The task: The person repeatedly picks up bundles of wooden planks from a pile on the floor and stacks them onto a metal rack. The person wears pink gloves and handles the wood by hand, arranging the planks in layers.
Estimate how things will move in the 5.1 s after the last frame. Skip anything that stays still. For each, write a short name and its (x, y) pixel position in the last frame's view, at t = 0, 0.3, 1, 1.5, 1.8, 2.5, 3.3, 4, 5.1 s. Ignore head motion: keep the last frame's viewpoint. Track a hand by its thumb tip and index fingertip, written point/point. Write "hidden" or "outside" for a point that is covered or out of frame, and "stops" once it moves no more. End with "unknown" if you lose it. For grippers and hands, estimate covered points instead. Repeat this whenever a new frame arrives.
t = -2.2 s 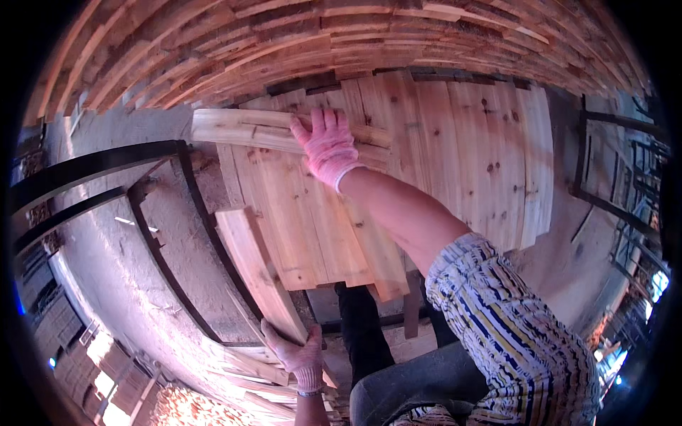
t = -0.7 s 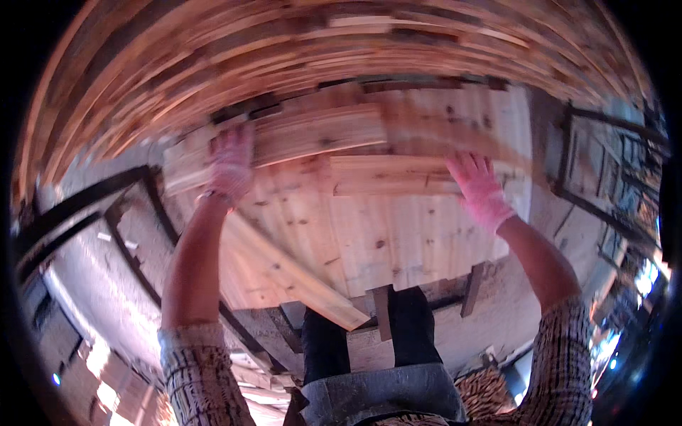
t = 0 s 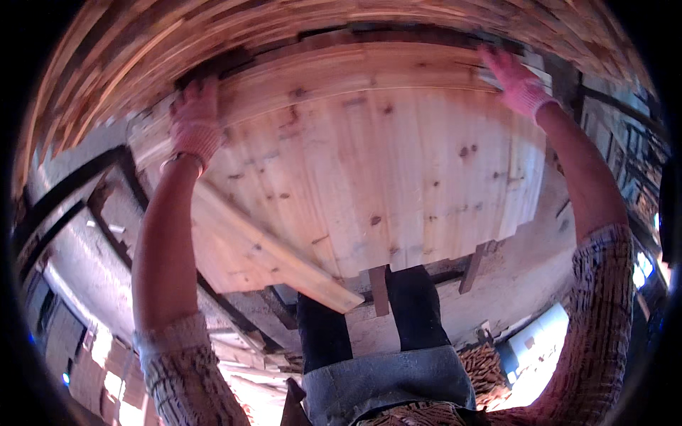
wooden plank with knots: (277, 250) (277, 250) (335, 257) (271, 345) (288, 347) (463, 279) (461, 232) (524, 195) (486, 203)
wooden plank: (458, 69) (476, 55) stops
long wooden plank: hidden hidden (212, 370) (220, 328) (227, 317) (222, 365) (308, 331) (292, 313) (318, 242)
left hand: (219, 126)/(210, 75) (254, 191)/(199, 182) (292, 334)/(286, 313) (251, 328)/(244, 335) (253, 322)/(240, 319) (216, 390)/(199, 345) (289, 318)/(295, 312) (282, 294)/(276, 288) (323, 263)/(305, 219)
right hand: (505, 90)/(482, 48) (416, 155)/(416, 113) (360, 297)/(349, 278) (272, 348)/(275, 332) (306, 352)/(296, 339) (489, 262)/(470, 256) (493, 223)/(476, 214) (511, 205)/(535, 178) (506, 213)/(497, 182)

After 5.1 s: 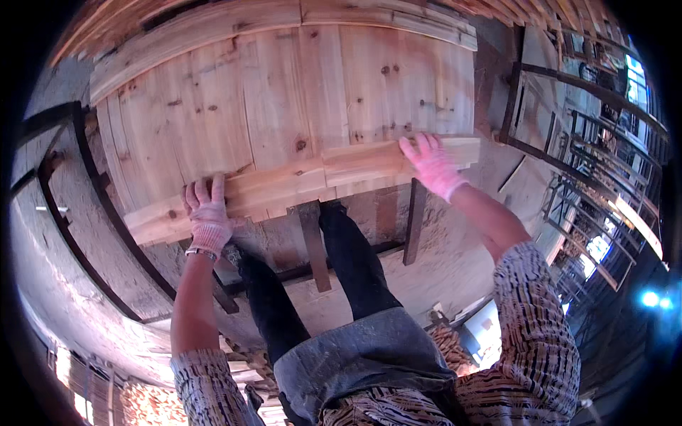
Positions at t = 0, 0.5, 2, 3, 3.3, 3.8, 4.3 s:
wooden plank with knots: (400, 160) (413, 152) (413, 152) hidden hidden hidden hidden
long wooden plank: (229, 199) (207, 129) stops
left hand: (236, 225)/(217, 175) (257, 209)/(209, 163) (161, 355)/(127, 298) (224, 347)/(235, 334) (229, 337)/(241, 328) (222, 330)/(230, 323) (235, 375)/(241, 368)
right hand: (424, 171)/(409, 138) (372, 240)/(373, 208) unknown

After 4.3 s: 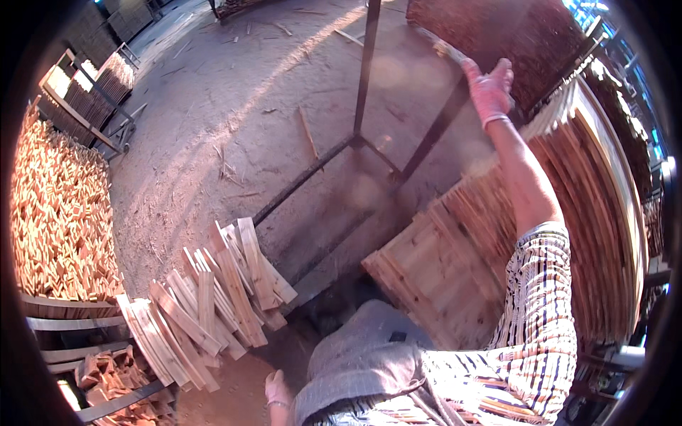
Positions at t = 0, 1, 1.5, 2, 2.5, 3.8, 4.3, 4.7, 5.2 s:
wheeled metal rack: (314, 224) (332, 199) (330, 192) (317, 199) (314, 220) (302, 231) stops
bundle of wooden planks: (245, 282) (245, 282) (245, 282) (245, 282) (245, 282) (245, 282) (251, 263) stops
left hand: (282, 370)/(282, 371) (292, 331)/(288, 327) (282, 301)/(282, 299) (279, 331)/(274, 333) (266, 337)/(262, 337) (218, 315)/(193, 318) (256, 306)/(231, 299) (269, 299)/(241, 293) (260, 292)/(237, 291)
right hand: (464, 62)/(504, 60) (506, 62)/(538, 75) (509, 56)/(546, 67) (538, 42)/(558, 54) (468, 79)/(475, 92) (284, 278)/(303, 271) (285, 244)/(303, 240) (277, 254)/(297, 250) (269, 260)/(285, 253)

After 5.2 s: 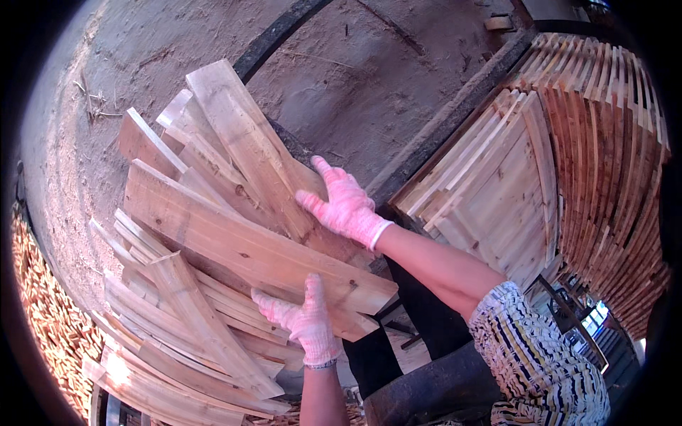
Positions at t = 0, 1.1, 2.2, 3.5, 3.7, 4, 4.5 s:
bundle of wooden planks: (261, 213) (294, 253) (461, 340) hidden hidden hidden hidden
wide wooden plank: hidden hidden hidden (516, 225) (526, 223) (500, 181) (463, 144)
gray-streaked wooden plank: hidden hidden hidden (504, 220) (513, 232) (532, 233) (512, 182)
left hand: (309, 281)/(253, 292) (330, 285)/(279, 272) (443, 366)/(423, 329) (505, 283)/(491, 225) (511, 284)/(502, 222) (493, 223)/(489, 167) (455, 179)/(451, 139)
right hand: (296, 198)/(319, 162) (329, 265)/(343, 239) (444, 357)/(430, 320) (482, 232)/(498, 201) (491, 244)/(506, 209) (509, 252)/(526, 238) (485, 198)/(505, 194)

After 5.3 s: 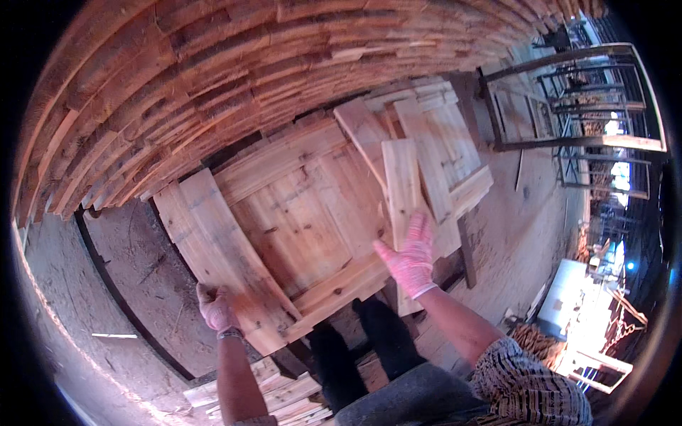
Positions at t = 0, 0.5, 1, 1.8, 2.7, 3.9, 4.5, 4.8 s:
pale wooden plank: (405, 213) (377, 210) (270, 241) (270, 241) (270, 241) (270, 241) hidden hidden
wooden plank: (371, 149) (371, 149) (371, 149) (345, 197) (316, 219) (316, 219) hidden hidden
narrow wooden plank: (428, 170) (428, 170) (428, 170) (428, 170) (418, 173) (367, 166) hidden hidden
left hand: (221, 288)/(204, 278) (258, 277)/(203, 275) (260, 280)/(203, 276) (260, 279)/(203, 276) (260, 278)/(203, 275) (264, 264)/(207, 269) (335, 414)/(329, 422) (319, 425)/outside
right hand: (371, 245)/(410, 212) (371, 247)/(398, 204) (357, 206)/(383, 163) (330, 238)/(357, 195) (411, 204)/(430, 171) (364, 201)/(370, 169) (349, 382)/(345, 365) (302, 389)/(295, 359)

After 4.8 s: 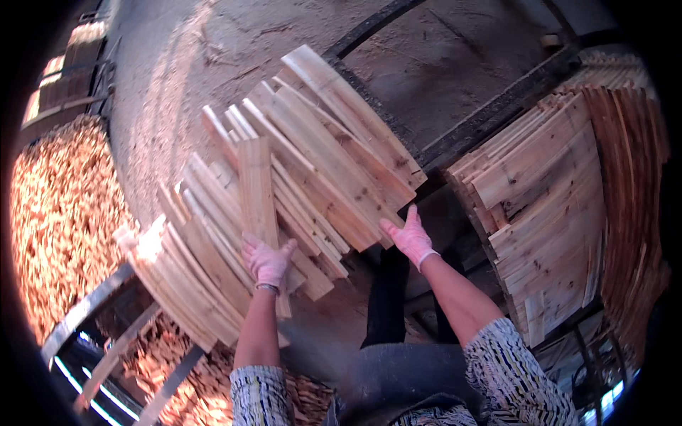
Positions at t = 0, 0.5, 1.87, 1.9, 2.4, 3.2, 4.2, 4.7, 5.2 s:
bundle of wooden planks: (298, 192) (312, 177) (313, 210) (322, 219) (381, 289) (597, 221) (574, 318) hidden hidden
left hand: (291, 246)/(242, 237) (324, 223)/(283, 214) (321, 253)/(313, 238) (324, 267)/(319, 250) (323, 294)/(342, 278) (534, 276)/(542, 245) (562, 319)/(562, 306) (557, 270)/(557, 247) (555, 279)/(568, 248)
right hand: (383, 222)/(412, 207) (391, 221)/(414, 217) (365, 262)/(390, 233) (376, 275)/(401, 245) (384, 311)/(396, 279) (572, 320)/(600, 283) (561, 327)/(564, 324) (549, 313)/(556, 325) (546, 316)/(562, 321)

